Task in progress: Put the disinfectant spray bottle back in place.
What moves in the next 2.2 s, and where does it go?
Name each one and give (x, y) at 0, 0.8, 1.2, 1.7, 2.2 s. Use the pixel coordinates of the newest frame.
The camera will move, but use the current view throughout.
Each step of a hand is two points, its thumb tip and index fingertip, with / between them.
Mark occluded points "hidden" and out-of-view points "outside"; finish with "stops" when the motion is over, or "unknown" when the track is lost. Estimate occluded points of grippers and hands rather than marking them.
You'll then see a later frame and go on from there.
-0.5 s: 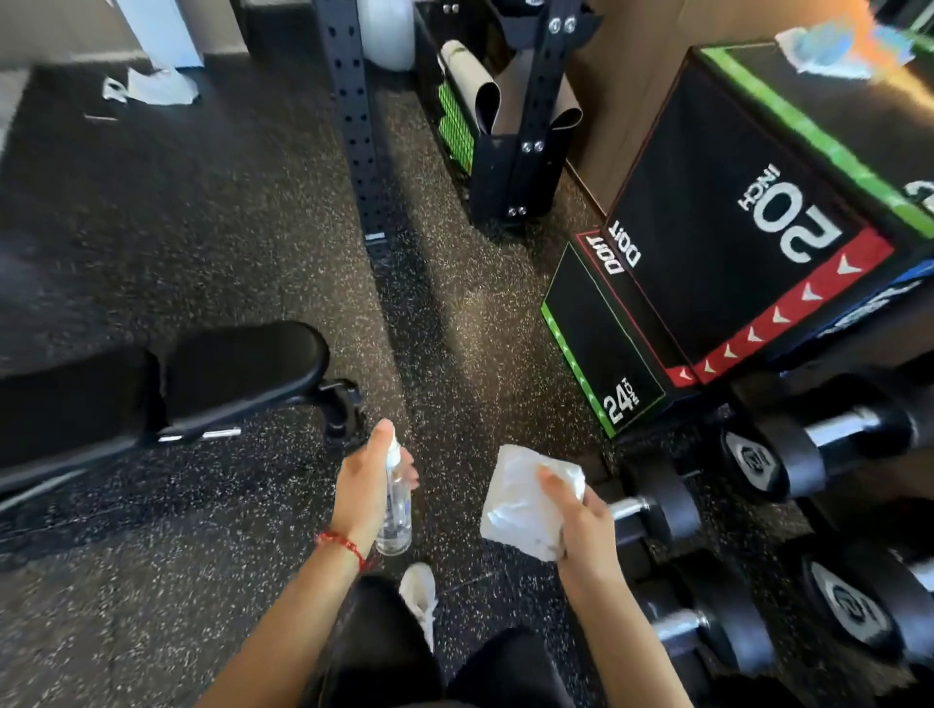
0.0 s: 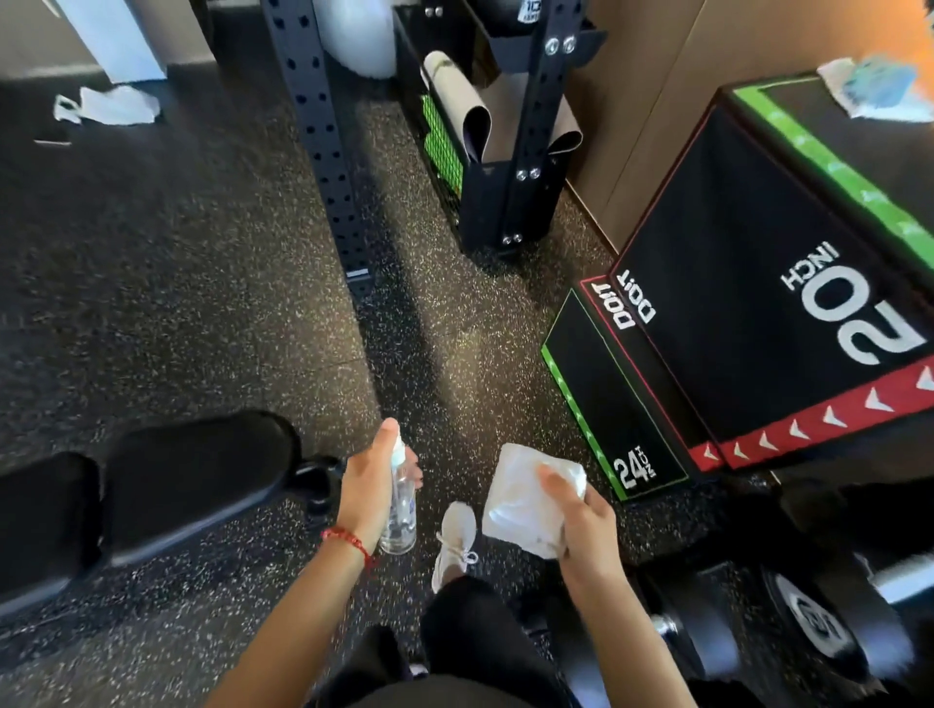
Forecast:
small clear spray bottle: (400, 501) (525, 232) (596, 145) (749, 76) (848, 40)
folded white cloth: (530, 501) (610, 257) (656, 199) (793, 156) (860, 126)
left hand: (390, 419)/(416, 464) (535, 181)/(543, 217) (624, 97)/(609, 149) (777, 32)/(767, 75) outside/(869, 40)
right hand: (539, 473)/(537, 477) (621, 238)/(619, 246) (675, 190)/(672, 192) (813, 148)/(809, 147) (879, 118)/(878, 119)

